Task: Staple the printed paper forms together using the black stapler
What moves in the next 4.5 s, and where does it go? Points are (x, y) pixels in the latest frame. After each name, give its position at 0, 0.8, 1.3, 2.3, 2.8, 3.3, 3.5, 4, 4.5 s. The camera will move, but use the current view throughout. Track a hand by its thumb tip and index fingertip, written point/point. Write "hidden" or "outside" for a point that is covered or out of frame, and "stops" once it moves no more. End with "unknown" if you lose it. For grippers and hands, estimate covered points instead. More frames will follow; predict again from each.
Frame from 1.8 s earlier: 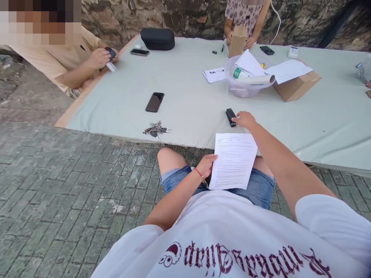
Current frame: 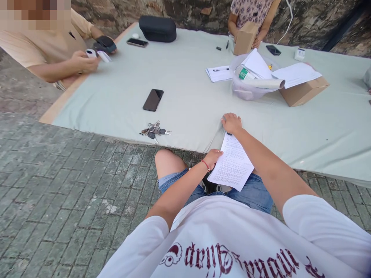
left hand: (227, 152)/(225, 155) (226, 155)/(223, 158) (218, 160)/(216, 162) (213, 172)/(215, 173) stops
right hand: (223, 119)/(223, 116) (245, 116)/(242, 114) unknown

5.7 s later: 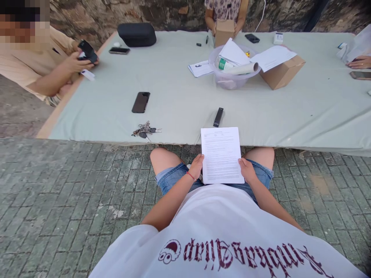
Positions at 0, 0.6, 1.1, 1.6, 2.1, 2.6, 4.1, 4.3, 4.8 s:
stack of printed paper forms: (221, 155) (223, 155) (223, 154) (224, 154) (225, 153) (224, 149) (215, 149) stops
left hand: (206, 154)/(207, 156) (203, 134)/(204, 140) (204, 131)/(206, 136) (204, 131)/(205, 137) (210, 131)/(210, 137) (220, 136)/(219, 141) unknown
right hand: (237, 158)/(237, 164) (241, 160)/(241, 167) (241, 162)/(239, 168) (243, 163)/(242, 169) (252, 147)/(248, 142) (223, 130)/(219, 131) (236, 129)/(234, 132) (233, 132)/(231, 135) (234, 133)/(234, 136)

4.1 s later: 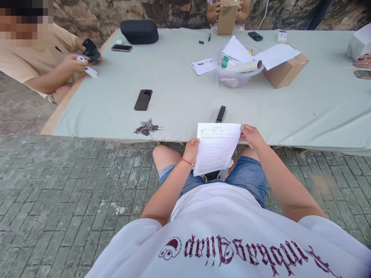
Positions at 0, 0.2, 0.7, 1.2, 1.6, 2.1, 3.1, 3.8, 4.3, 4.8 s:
stack of printed paper forms: (216, 148) (215, 148) (216, 147) (216, 145) (214, 141) (215, 141) (254, 128) (250, 150) (244, 160) (243, 162)

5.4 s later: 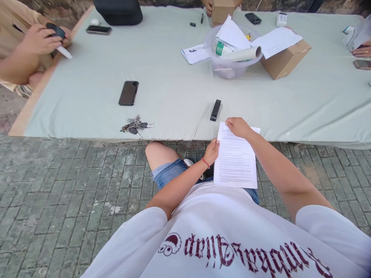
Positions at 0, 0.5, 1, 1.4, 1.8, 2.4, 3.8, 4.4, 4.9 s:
stack of printed paper forms: (237, 157) (234, 158) (234, 158) (234, 158) (233, 158) (231, 157) (229, 156) (230, 154) (226, 151)
left hand: (220, 139)/(220, 144) (217, 140)/(216, 147) (217, 141)/(216, 147) (217, 141)/(217, 146) (217, 142)/(217, 147) (213, 145)/(213, 151) (212, 144)/(213, 149) (213, 145)/(213, 151) (208, 144)/(209, 150)
right hand: (227, 123)/(225, 128) (223, 127)/(218, 127) (221, 132)/(210, 130) (221, 133)/(211, 130) (220, 125)/(215, 126) (216, 124)/(214, 128) (216, 127)/(206, 124) (218, 122)/(216, 127) (224, 121)/(222, 124)

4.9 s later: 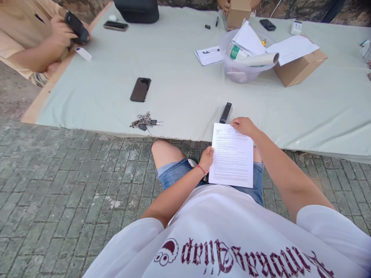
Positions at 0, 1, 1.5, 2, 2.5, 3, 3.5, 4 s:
black stapler: (225, 113) (225, 113) (224, 116) (225, 114) (226, 112) (226, 112) (226, 112) (229, 103)
stack of printed paper forms: (232, 154) (234, 150) (233, 152) (234, 153) (231, 154) (223, 153) (206, 153) (202, 156)
left hand: (215, 146)/(215, 152) (217, 145)/(216, 152) (218, 147)/(216, 153) (218, 147)/(215, 154) (215, 152)/(213, 158) (204, 154)/(206, 156) (199, 165)/(200, 162) (195, 167)/(195, 161)
right hand: (232, 124)/(230, 127) (235, 113)/(233, 115) (214, 103)/(215, 98) (214, 105)/(215, 100) (264, 132)/(261, 131) (236, 160)/(235, 159) (237, 135)/(237, 130) (225, 106)/(226, 99)

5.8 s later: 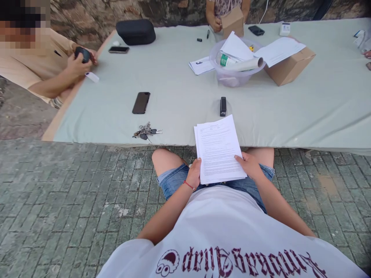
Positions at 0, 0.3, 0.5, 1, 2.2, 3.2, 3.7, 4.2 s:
stack of printed paper forms: (219, 150) (219, 151) (218, 151) (218, 152) (232, 115) (231, 151) (229, 154) (231, 157)
right hand: (235, 156)/(233, 158) (235, 158)/(233, 160) (235, 157)/(235, 158) (227, 157)/(224, 156) (240, 126)/(236, 123) (250, 153)/(246, 159) (248, 156)/(244, 161) unknown

